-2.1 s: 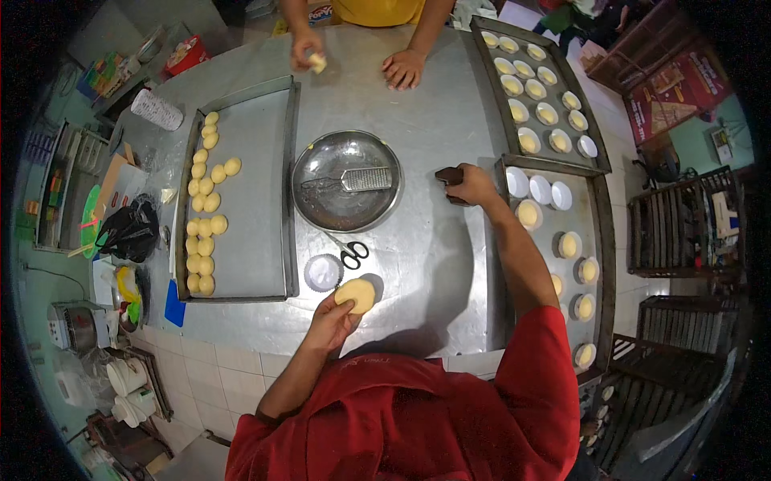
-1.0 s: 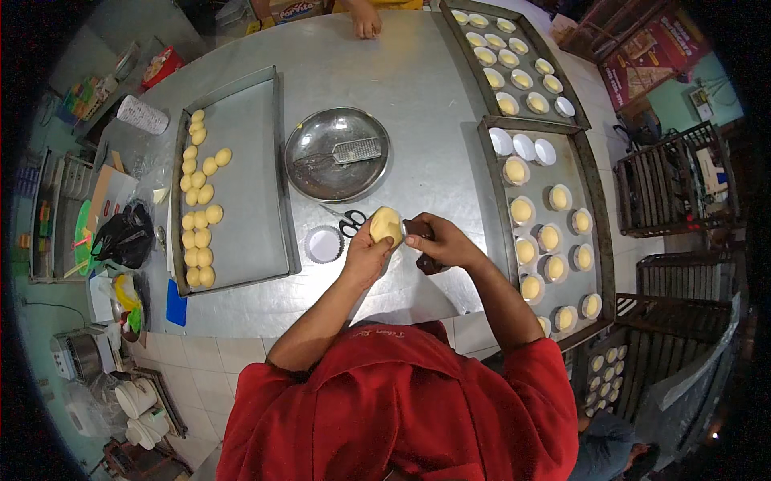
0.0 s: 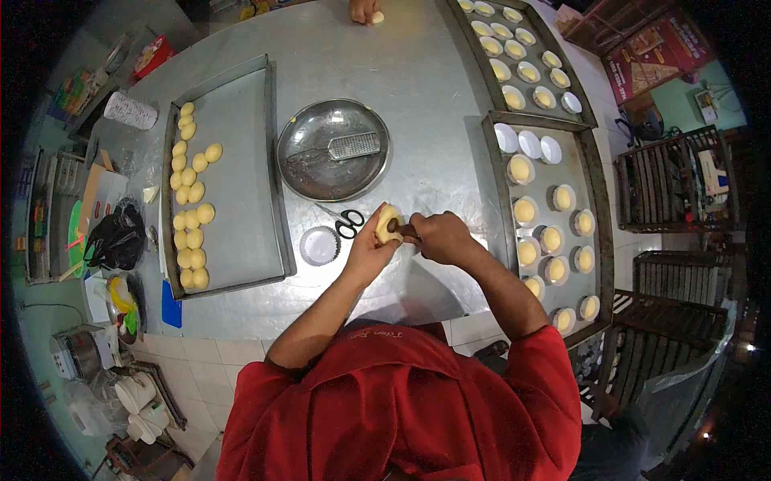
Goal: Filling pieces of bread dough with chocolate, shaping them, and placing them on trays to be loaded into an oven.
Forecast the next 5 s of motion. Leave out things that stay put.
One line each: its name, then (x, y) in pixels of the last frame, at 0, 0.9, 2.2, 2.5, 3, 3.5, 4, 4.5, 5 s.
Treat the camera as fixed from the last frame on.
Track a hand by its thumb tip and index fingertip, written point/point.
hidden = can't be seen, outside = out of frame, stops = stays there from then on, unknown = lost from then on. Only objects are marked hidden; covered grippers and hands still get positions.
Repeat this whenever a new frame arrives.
chocolate piping bag: (413, 231) (428, 183) (417, 99) stops
yellow dough piece: (388, 224) (370, 208) (378, 232) (392, 248) (409, 255) (407, 225) (402, 228) (403, 234) (401, 240)
left hand: (398, 243)/(386, 204) (374, 226)/(367, 192) (378, 254)/(378, 207) (383, 266)/(398, 221) (390, 262)/(409, 240) (392, 245)/(401, 227) (401, 249)/(403, 224) (392, 244)/(389, 238) (398, 248)/(404, 226)
right hand: (408, 242)/(423, 229) (421, 186)/(428, 177) (426, 179)/(425, 168) (419, 247)/(406, 240) (437, 248)/(425, 246) (426, 227)/(427, 211) (411, 243)/(413, 226) (406, 239)/(409, 225) (406, 246)/(409, 234)

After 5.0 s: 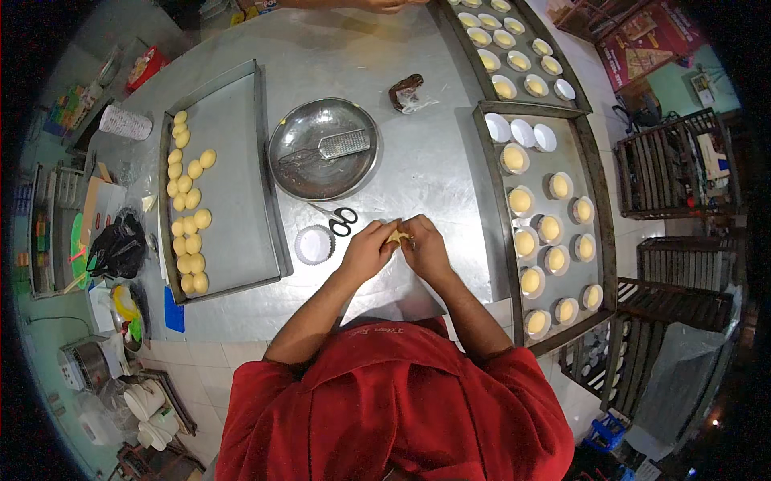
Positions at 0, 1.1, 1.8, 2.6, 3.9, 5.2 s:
yellow dough piece: (396, 236) (392, 231) (396, 229) (411, 230) (446, 233) (439, 248)
yellow dough piece: (200, 283) (200, 283) (200, 283) (200, 283) (205, 275) (322, 307)
left hand: (393, 244)/(399, 221) (388, 237)/(386, 227) (382, 243)/(387, 222) (332, 290)/(334, 267) (208, 280)/(204, 270) (333, 315)/(322, 301)
right hand: (402, 241)/(404, 230) (399, 240)/(401, 225) (399, 233)/(403, 223) (412, 270)/(403, 251) (435, 231)/(439, 224) (435, 260)/(435, 235)

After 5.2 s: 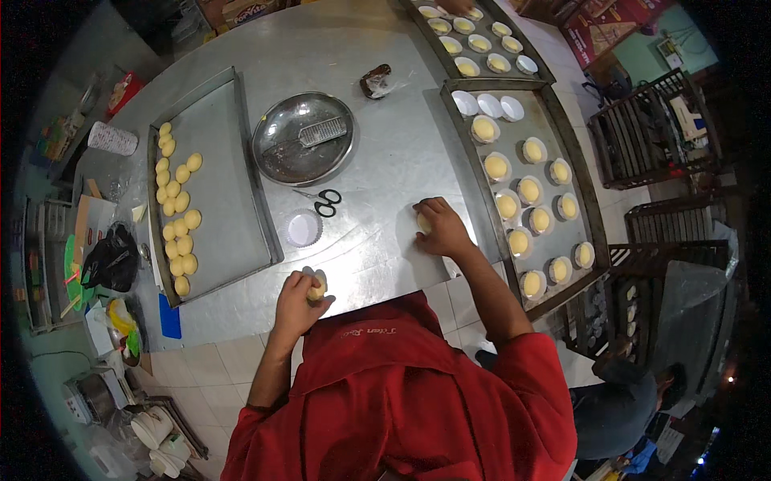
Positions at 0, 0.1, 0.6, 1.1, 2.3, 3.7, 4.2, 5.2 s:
yellow dough piece: (424, 222) (424, 225) (414, 208) (414, 208) (417, 219) (537, 124) (535, 118) (541, 115)
yellow dough piece: (314, 290) (315, 290) (315, 287) (314, 287) (321, 292) (323, 288) (324, 295) (378, 232)
white paper baking cup: (512, 108) (512, 108) (512, 108) (512, 108) (512, 108) (537, 122) stops
left hand: (327, 300)/(315, 286) (333, 303)/(317, 287) (332, 300)/(317, 287) (330, 298)/(321, 281) (326, 302)/(313, 291) (324, 302)/(311, 286) (323, 305)/(308, 291) (383, 231)/(372, 199)
right hand: (422, 234)/(418, 210) (427, 240)/(421, 216) (415, 220)/(418, 195) (401, 238)/(411, 200) (422, 227)/(417, 214) (546, 131)/(544, 120) (543, 130)/(538, 115) (383, 234)/(376, 216)

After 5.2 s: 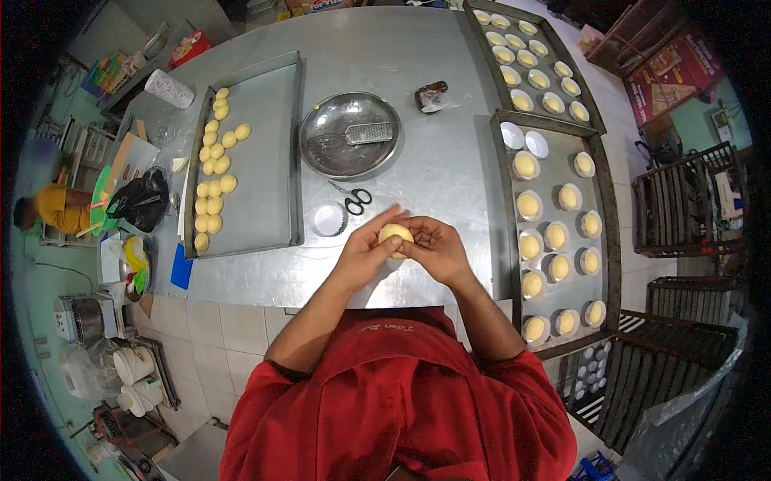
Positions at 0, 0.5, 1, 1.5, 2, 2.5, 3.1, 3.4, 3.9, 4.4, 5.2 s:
chocolate piping bag: (430, 95) (430, 95) (430, 95) (442, 116) (421, 242) (426, 226) (432, 222) (449, 221) (441, 154) (434, 98) (435, 97)
yellow dough piece: (395, 239) (378, 220) (343, 249) (347, 241) (386, 212) (395, 218) (395, 216) (393, 214) (376, 200) (369, 209) (395, 229)
left hand: (402, 240)/(399, 207) (362, 210)/(377, 212) (324, 236)/(343, 237) (331, 239)/(343, 235) (389, 221)/(390, 206) (402, 232)/(399, 204) (402, 229)/(400, 205) (400, 228)/(400, 206) (373, 214)/(377, 189) (368, 224)/(369, 194) (382, 238)/(401, 208)
right hand: (402, 243)/(399, 225) (361, 278)/(364, 226) (454, 85)/(463, 97) (439, 106)/(444, 101) (407, 221)/(417, 212) (414, 229)/(421, 222) (414, 224)/(419, 221) (414, 226)/(420, 224) (433, 146)/(446, 141) (432, 106)/(446, 97) (417, 224)/(404, 224)

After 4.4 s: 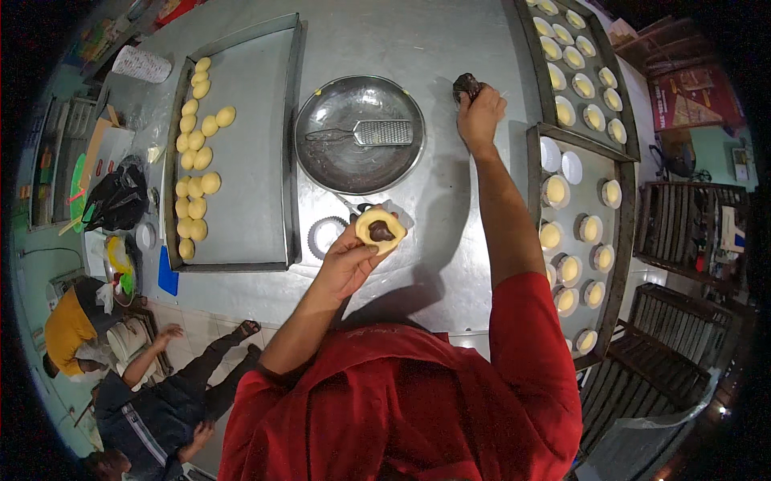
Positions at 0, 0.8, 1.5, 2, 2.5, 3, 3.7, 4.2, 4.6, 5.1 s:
yellow dough piece: (379, 230) (408, 258) (424, 245) (414, 233) (406, 230) stops
left hand: (378, 250)/(381, 209) (394, 273)/(417, 234) (400, 266)/(418, 242) (409, 252)/(418, 219) (400, 237)/(399, 230) (399, 243)/(402, 223) (407, 236)/(408, 212) (400, 238)/(405, 223) (404, 234)/(409, 224) (400, 236)/(406, 219)
right hand: (462, 96)/(480, 88) (433, 255)/(418, 249) (443, 242)/(443, 233) (427, 247)/(430, 232) (414, 237)/(419, 222) (422, 228)/(423, 217) (410, 247)/(411, 230) (412, 238)/(419, 223) (414, 234)/(418, 224) (418, 235)/(420, 221)

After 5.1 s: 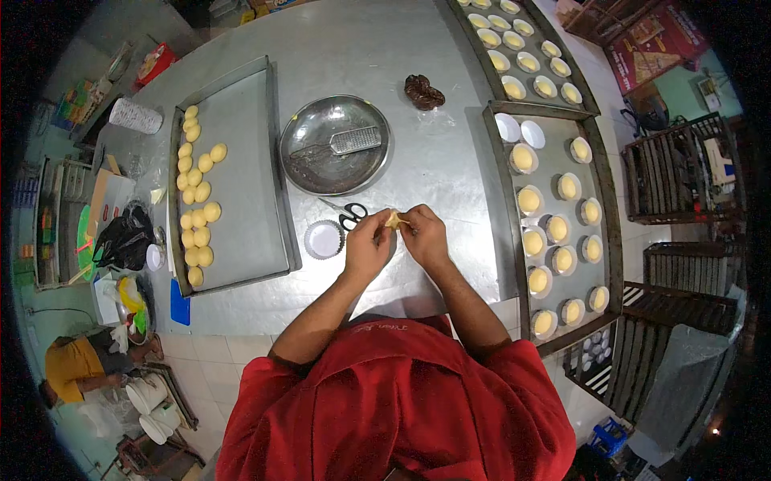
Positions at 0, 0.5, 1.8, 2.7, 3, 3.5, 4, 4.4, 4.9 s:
yellow dough piece: (394, 220) (395, 221) (415, 227) (444, 230) (426, 253) (435, 259) (436, 247) (446, 260) (431, 229)
yellow dough piece: (195, 277) (195, 277) (195, 277) (197, 271) (196, 269) (210, 268) (328, 295) (332, 303) (333, 301)
left hand: (387, 230)/(389, 213) (384, 238)/(385, 213) (318, 288)/(320, 274) (204, 272)/(195, 263) (202, 272)/(193, 263) (218, 269)/(208, 262) (332, 300)/(325, 289) (344, 309)/(331, 297) (340, 306)/(332, 293)
right hand: (404, 228)/(403, 215) (405, 226)/(400, 217) (404, 232)/(404, 221) (433, 230)/(437, 222) (423, 252)/(425, 244) (427, 260)/(431, 250) (431, 256)/(429, 236) (444, 272)/(445, 250) (427, 252)/(439, 218)

